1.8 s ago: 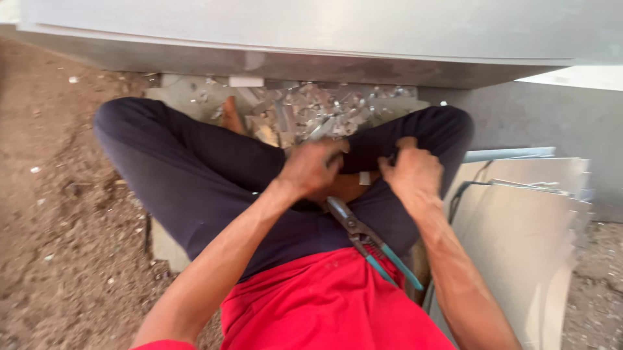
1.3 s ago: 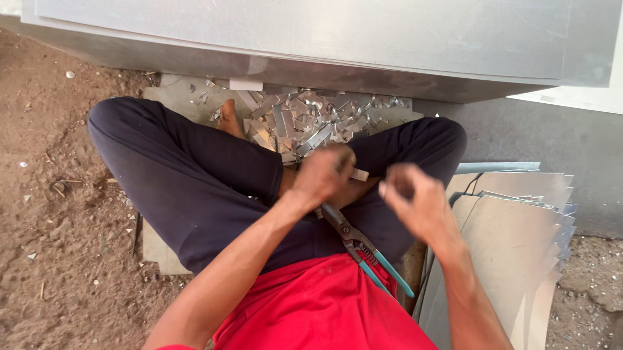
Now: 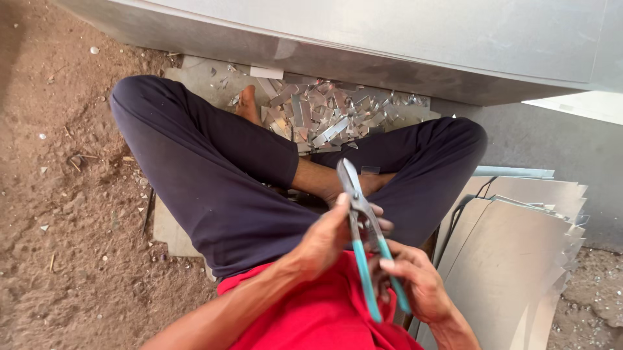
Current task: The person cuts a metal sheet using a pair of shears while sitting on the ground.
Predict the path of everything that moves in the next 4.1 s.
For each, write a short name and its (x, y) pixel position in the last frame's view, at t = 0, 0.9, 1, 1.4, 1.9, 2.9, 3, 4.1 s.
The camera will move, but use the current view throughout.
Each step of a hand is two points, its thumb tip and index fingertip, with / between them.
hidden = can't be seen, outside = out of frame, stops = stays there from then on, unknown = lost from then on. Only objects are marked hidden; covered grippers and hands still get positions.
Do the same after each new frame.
metal shears with teal handles: (366, 226) (380, 262) (383, 266) (377, 264) (365, 218) (354, 187) (348, 185) (395, 220)
galvanized metal sheet: (370, 29) (370, 29) (370, 29) (370, 29) (370, 29) (309, 55) (292, 61) (325, 24)
left hand: (337, 196)/(366, 208) (364, 228)/(375, 242) (366, 235)/(379, 250) (358, 234)/(373, 250) (355, 195)/(353, 181) (240, 164)/(238, 150) (235, 171)/(234, 153) (186, 19)/(194, 59)
right hand: (382, 262)/(366, 252) (404, 307)/(403, 301) (394, 269)/(395, 254) (382, 246)/(381, 232) (348, 265)/(337, 249) (377, 222)/(355, 209) (380, 222)/(346, 201) (416, 255)/(412, 247)

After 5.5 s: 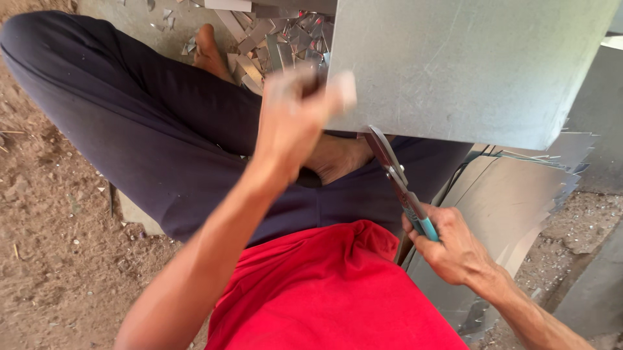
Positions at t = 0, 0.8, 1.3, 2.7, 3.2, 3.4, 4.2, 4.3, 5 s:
metal shears with teal handles: (403, 190) (450, 213) (459, 197) (370, 179) (374, 179) (376, 180) (448, 196) (465, 203) (474, 201)
galvanized metal sheet: (462, 63) (430, 60) (430, 70) (354, 29) (358, 33) (356, 37) (455, 30) (486, 50) (471, 59)
left hand: (350, 85)/(339, 94) (489, 136)/(484, 132) (485, 139)/(480, 132) (316, 143)/(299, 97) (321, 149)/(305, 102) (309, 151)/(310, 106) (482, 139)/(475, 131) (502, 151)/(497, 142) (503, 154)/(498, 148)
right hand: (417, 234)/(413, 232) (429, 262)/(414, 228) (444, 249)/(432, 239) (397, 248)/(362, 187) (389, 233)/(380, 220) (394, 233)/(387, 221) (430, 250)/(415, 210) (442, 254)/(428, 208) (459, 233)/(456, 219)

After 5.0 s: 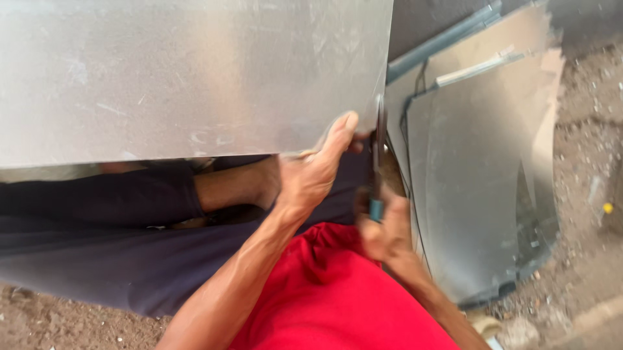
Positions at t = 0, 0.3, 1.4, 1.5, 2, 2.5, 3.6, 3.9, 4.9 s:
metal shears with teal handles: (376, 170) (356, 191) (321, 169) (288, 178) (180, 201) (192, 201) (328, 178) (332, 176) (312, 161)
galvanized metal sheet: (200, 76) (141, 73) outside outside outside outside (175, 117) (179, 121) (117, 132)
left hand: (344, 125)/(345, 118) (318, 135)/(304, 125) outside/(27, 161) outside (52, 216)/(55, 200) outside/(24, 216) (283, 137)/(286, 130) (288, 147)/(290, 136) (223, 172)/(228, 166)
right hand: (370, 212)/(366, 196) (366, 223)/(364, 216) (321, 224)/(311, 220) (299, 229)/(288, 223) (207, 257)/(195, 233) (224, 245)/(219, 242) (327, 241)/(311, 204) (327, 229)/(315, 209) (317, 200)/(317, 197)

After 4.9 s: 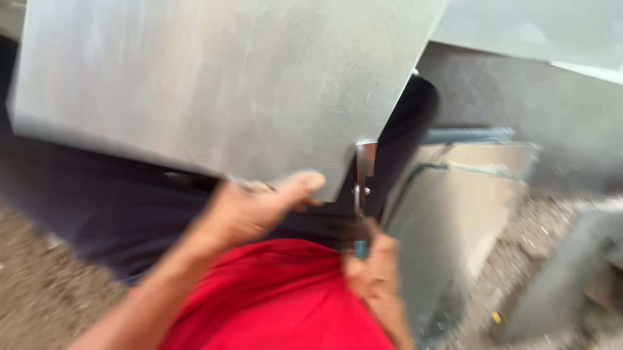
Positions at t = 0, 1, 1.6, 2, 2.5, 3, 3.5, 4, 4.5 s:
metal shears with teal handles: (361, 202) (317, 192) (302, 184) (301, 173) (320, 210) (326, 201) (335, 215) (359, 222) (411, 242)
galvanized metal sheet: (229, 83) (248, 31) (238, 36) (247, 37) (280, 55) (296, 78) (276, 56) (262, 35) (306, 18)
left hand: (310, 180)/(308, 173) (193, 167)/(159, 107) (185, 161)/(167, 104) (184, 154)/(168, 105) (254, 153)/(247, 114) (273, 160)/(271, 136) (272, 157)/(268, 126) (281, 131)/(273, 121) (288, 133)/(294, 126)
right hand: (350, 239)/(347, 236) (340, 262)/(309, 206) (328, 243)/(306, 212) (327, 224)/(320, 217) (324, 284)/(304, 225) (331, 268)/(317, 237) (342, 271)/(336, 258) (352, 270)/(343, 260) (379, 272)/(371, 258)

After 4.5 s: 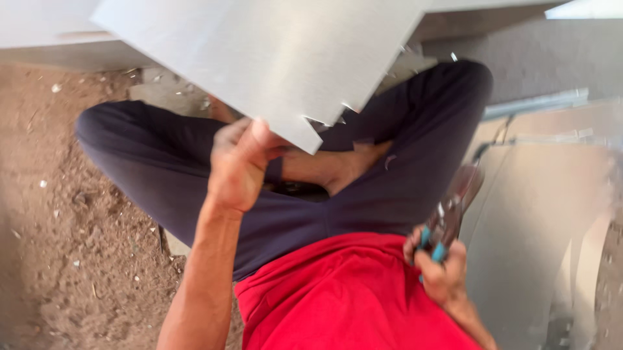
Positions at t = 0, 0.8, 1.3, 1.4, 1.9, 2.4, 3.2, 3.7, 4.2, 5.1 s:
metal shears with teal handles: (446, 219) (439, 200) (432, 208) (430, 208) (424, 207) (366, 217) (367, 214) (390, 210) (389, 201) (382, 205)
galvanized metal sheet: (277, 53) (343, 93) (332, 99) (333, 99) (337, 100) (397, 89) (406, 30) (416, 68) (570, 216) (525, 220)
galvanized metal sheet: (44, 16) (44, 16) (44, 16) (44, 16) (44, 16) (44, 16) (44, 16) (44, 16) (44, 16) (309, 11)
left hand: (287, 136)/(294, 131) (427, 151)/(424, 148) (426, 148)/(422, 147) (427, 149)/(423, 147) (420, 148)/(416, 146) (289, 159)/(290, 148) (290, 106)/(293, 95) (361, 116)/(362, 108) (531, 249)/(499, 216) (232, 127)/(198, 101)
right hand: (420, 254)/(410, 242) (421, 243)/(413, 242) (420, 257)/(408, 240) (420, 257)/(408, 240) (415, 251)/(407, 244) (379, 274)/(361, 236) (383, 254)/(379, 247) (394, 255)/(389, 249) (399, 254)/(394, 250) (395, 253)/(385, 248)

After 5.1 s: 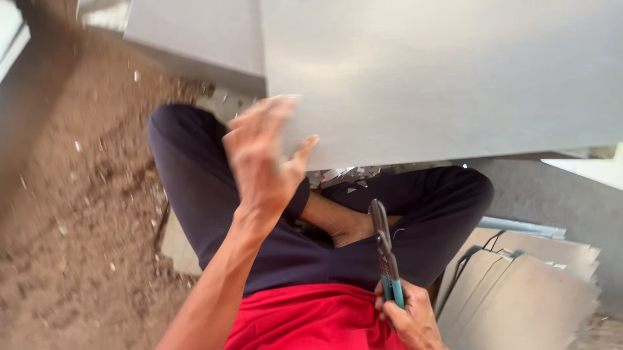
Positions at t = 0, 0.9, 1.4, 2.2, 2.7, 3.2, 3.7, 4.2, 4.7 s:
metal shears with teal handles: (386, 253) (348, 197) (389, 259) (385, 234) (382, 236) (386, 249) (436, 261) (441, 252) (416, 284)
galvanized metal sheet: (438, 78) (336, 91) (364, 90) (442, 140) (444, 151) (452, 157) (398, 141) (395, 144) (395, 131)
left hand: (307, 138)/(291, 108) (265, 173)/(240, 177) (244, 71)/(244, 109) (371, 166)/(377, 163) (378, 168)/(382, 166) (380, 111)/(365, 139) (458, 197)/(455, 199) (456, 199)/(455, 199) (343, 168)/(340, 163)
right hand: (389, 301)/(379, 294) (375, 228)/(377, 225) (401, 300)/(397, 295) (375, 288)/(366, 270) (365, 281)/(360, 269) (375, 290)/(370, 287) (416, 298)/(407, 271) (419, 290)/(412, 283) (410, 331)/(397, 307)

